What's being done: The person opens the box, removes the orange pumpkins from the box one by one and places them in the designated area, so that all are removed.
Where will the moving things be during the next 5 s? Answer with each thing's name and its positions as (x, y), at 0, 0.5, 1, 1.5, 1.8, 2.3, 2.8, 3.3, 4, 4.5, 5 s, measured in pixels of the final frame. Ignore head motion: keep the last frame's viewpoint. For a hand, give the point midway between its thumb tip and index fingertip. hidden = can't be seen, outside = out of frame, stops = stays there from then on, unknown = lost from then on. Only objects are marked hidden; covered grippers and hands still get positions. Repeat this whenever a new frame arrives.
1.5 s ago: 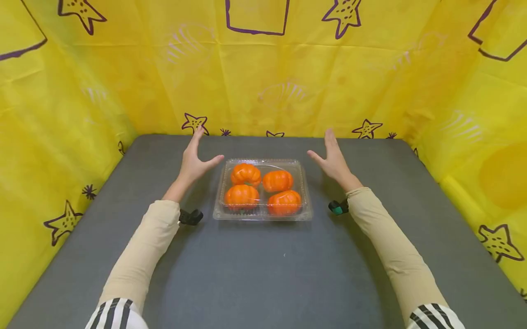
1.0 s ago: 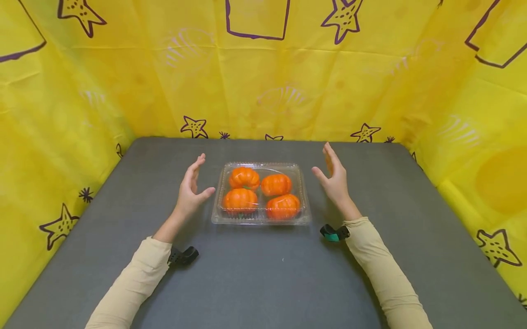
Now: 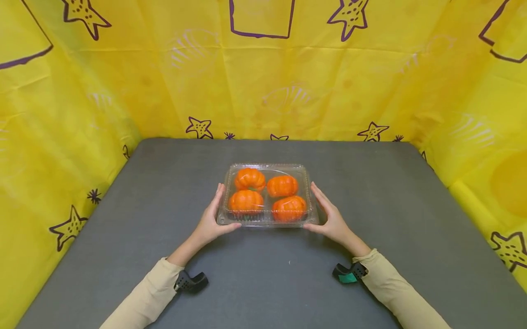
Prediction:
right hand: (305, 209) (304, 211) (304, 211) (307, 211) (306, 210) (307, 210) (307, 210) (308, 211) (309, 205) (314, 185) (313, 162)

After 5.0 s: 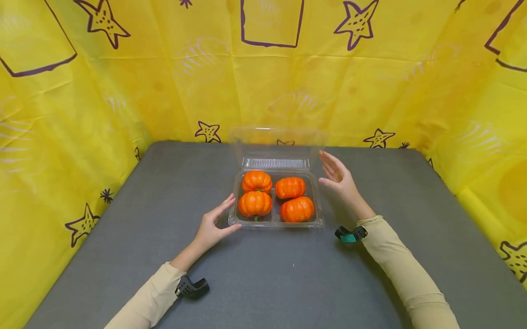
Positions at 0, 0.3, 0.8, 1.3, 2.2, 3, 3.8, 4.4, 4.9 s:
right hand: (319, 165) (315, 156) (308, 157) (306, 163) (304, 176) (305, 218) (299, 213) (299, 209) (302, 208)

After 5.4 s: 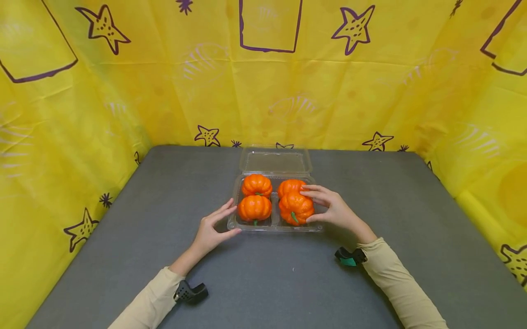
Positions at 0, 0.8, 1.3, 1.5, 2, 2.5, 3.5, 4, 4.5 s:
small orange pumpkin: (296, 208) (300, 209) (303, 209) (305, 205) (312, 197) (327, 187) (341, 190) stops
right hand: (302, 209) (303, 207) (306, 205) (310, 204) (316, 195) (332, 184) (346, 187) (344, 190) (345, 192)

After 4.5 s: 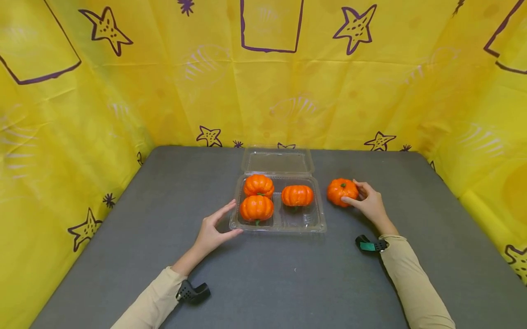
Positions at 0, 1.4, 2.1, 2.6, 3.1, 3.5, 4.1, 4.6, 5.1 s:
right hand: (346, 192) (349, 191) (335, 185) (310, 198) (303, 204) (299, 205) (299, 195) (299, 192) (298, 191)

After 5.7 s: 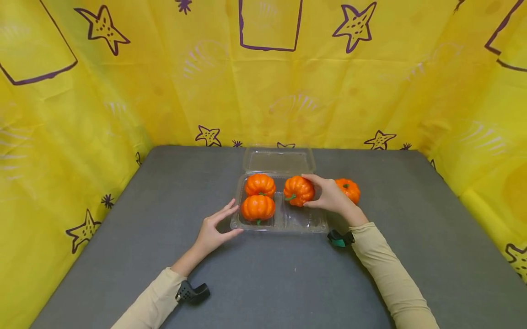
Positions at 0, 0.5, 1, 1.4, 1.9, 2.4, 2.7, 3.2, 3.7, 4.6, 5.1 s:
small orange pumpkin: (299, 191) (301, 190) (301, 189) (306, 188) (320, 189) (344, 180) (357, 179) (362, 181) (373, 183) (381, 191) (380, 195)
right hand: (300, 191) (304, 187) (307, 186) (312, 187) (326, 184) (353, 175) (367, 176) (374, 178) (386, 181) (390, 191) (388, 194)

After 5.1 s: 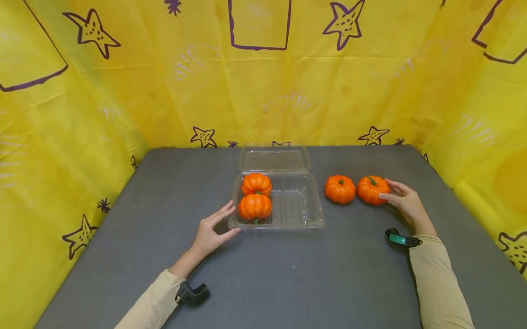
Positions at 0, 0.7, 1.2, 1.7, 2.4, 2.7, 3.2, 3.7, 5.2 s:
right hand: (382, 188) (383, 188) (383, 184) (386, 177) (400, 160) (403, 160) (392, 172) (324, 195) (257, 205)

